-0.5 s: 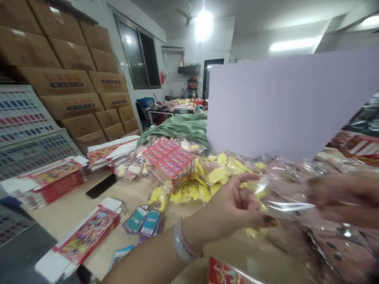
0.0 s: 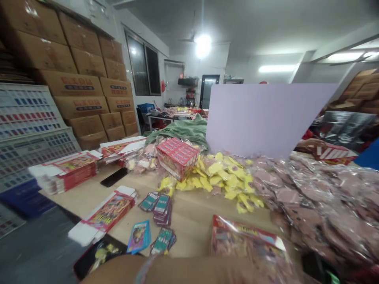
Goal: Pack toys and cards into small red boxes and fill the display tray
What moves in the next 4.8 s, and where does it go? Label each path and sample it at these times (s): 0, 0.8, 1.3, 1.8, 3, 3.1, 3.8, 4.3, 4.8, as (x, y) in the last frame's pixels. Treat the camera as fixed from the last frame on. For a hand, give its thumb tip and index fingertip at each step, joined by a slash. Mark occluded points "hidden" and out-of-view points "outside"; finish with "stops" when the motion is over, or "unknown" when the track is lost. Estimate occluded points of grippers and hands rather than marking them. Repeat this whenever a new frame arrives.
clear plastic bag: (272, 220) outside outside outside outside outside outside outside outside

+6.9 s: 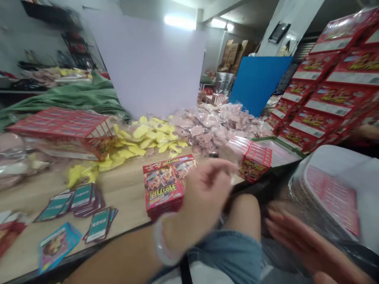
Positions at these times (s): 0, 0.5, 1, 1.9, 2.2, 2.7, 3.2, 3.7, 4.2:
clear plastic bag: (258, 217) (261, 213) (204, 239) (174, 176) (171, 170) (172, 167) (171, 166) (171, 165) (171, 168)
red display tray filled with small boxes: (171, 183) (171, 183) (171, 183) (171, 183) (174, 175) (174, 171) (173, 169) stops
left hand: (226, 173)/(234, 169) (244, 227)/(208, 166) (160, 197)/(155, 195) (150, 162)/(148, 165) (148, 162)/(146, 169) (148, 160)/(144, 168) (147, 160)/(143, 169) (147, 162)/(144, 168) (146, 164)/(143, 168)

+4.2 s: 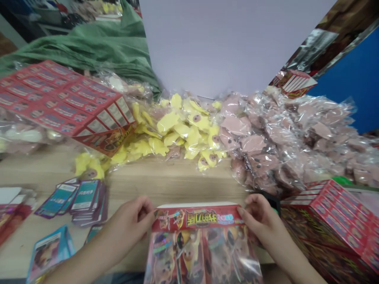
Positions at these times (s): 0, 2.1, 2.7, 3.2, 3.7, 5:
clear plastic bag: (201, 248) (200, 257) (198, 247) (186, 216) (185, 220) (197, 270)
red display tray filled with small boxes: (201, 248) (197, 279) outside stops
left hand: (159, 210)/(153, 212) (160, 247)/(171, 220) (180, 177)/(182, 178) (177, 160)/(181, 162) (182, 166)/(189, 170) (182, 177)/(186, 174)
right hand: (238, 205)/(246, 205) (255, 228)/(231, 208) (227, 198)/(230, 173) (193, 178)/(193, 157) (189, 162)/(183, 160) outside

